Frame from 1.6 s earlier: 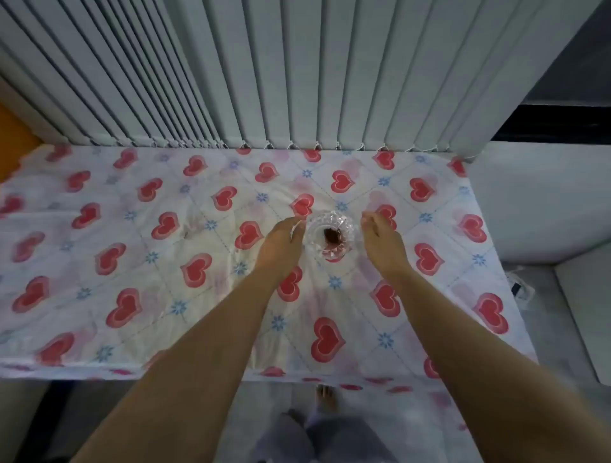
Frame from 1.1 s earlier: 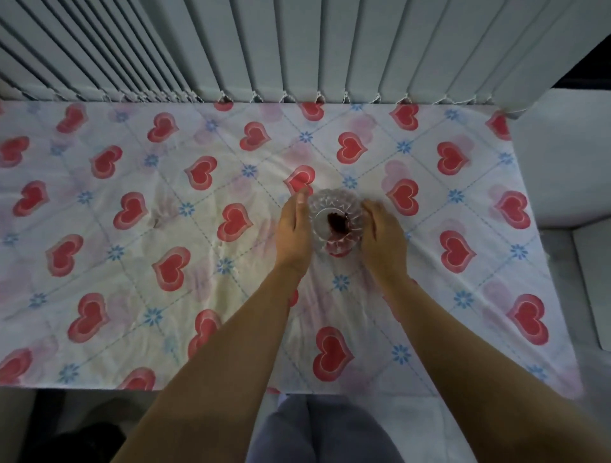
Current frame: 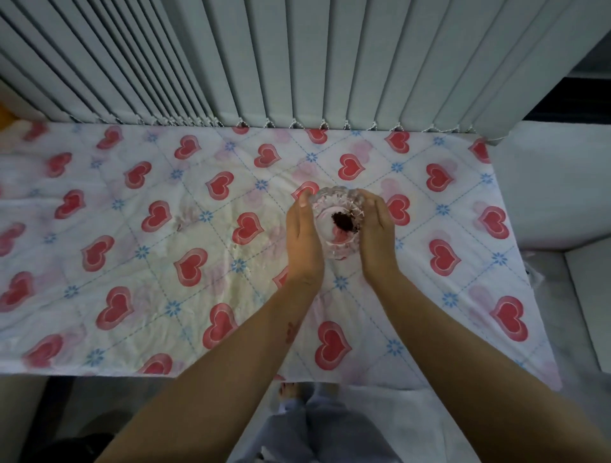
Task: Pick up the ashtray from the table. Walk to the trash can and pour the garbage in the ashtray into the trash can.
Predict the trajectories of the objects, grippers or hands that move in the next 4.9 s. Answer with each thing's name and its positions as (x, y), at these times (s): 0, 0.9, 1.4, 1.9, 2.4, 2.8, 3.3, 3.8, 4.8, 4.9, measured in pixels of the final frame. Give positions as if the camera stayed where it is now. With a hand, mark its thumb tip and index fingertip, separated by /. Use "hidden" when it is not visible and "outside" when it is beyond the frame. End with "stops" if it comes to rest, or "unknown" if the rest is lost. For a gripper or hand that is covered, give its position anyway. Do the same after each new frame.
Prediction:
clear glass ashtray: (338, 221) (229, 261) outside outside outside outside outside outside outside outside
left hand: (302, 200)/(308, 188) (169, 252)/(189, 228) outside outside outside outside outside outside outside outside
right hand: (365, 197)/(352, 193) (253, 219)/(233, 212) outside outside outside outside outside outside outside/(41, 459) outside/(43, 457)

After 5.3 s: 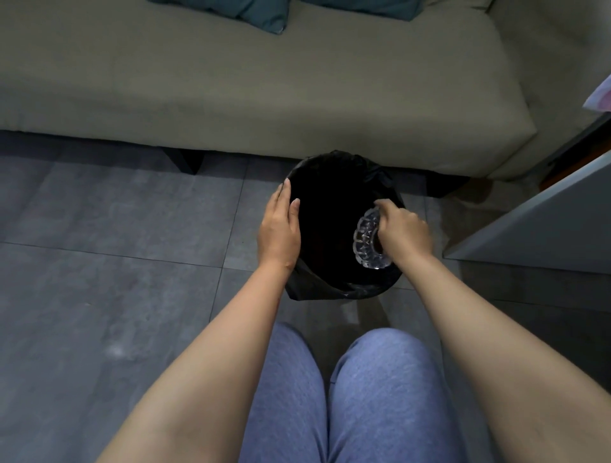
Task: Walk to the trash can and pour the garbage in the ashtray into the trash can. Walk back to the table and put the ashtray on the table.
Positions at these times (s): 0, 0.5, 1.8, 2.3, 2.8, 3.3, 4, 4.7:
clear glass ashtray: (374, 238) (374, 225) (354, 222) (334, 226) outside hidden hidden hidden
left hand: (294, 200)/(285, 179) (290, 202)/(279, 180) (289, 200)/(277, 183) (295, 195)/(316, 194) (348, 32)/(387, 57) unknown
right hand: (386, 211)/(379, 200) (393, 202)/(386, 189) (390, 200)/(381, 197) (368, 204)/(355, 196) (489, 102)/(458, 89) unknown

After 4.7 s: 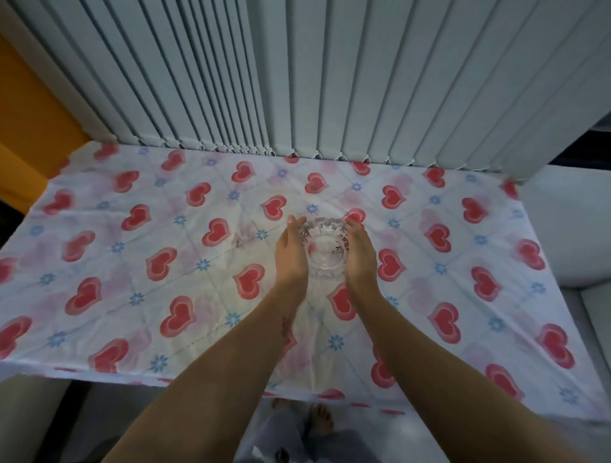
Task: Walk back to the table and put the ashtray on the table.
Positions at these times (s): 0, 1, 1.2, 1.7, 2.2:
clear glass ashtray: (326, 246) (326, 200) (327, 203) (328, 198) (328, 198)
left hand: (292, 216)/(310, 217) (310, 209)/(317, 208) (312, 210)/(315, 208) (325, 252)/(305, 221) (329, 230)/(310, 200)
right hand: (348, 225)/(344, 221) (348, 218)/(352, 215) (348, 222)/(355, 215) (343, 247)/(359, 227) (347, 229)/(360, 208)

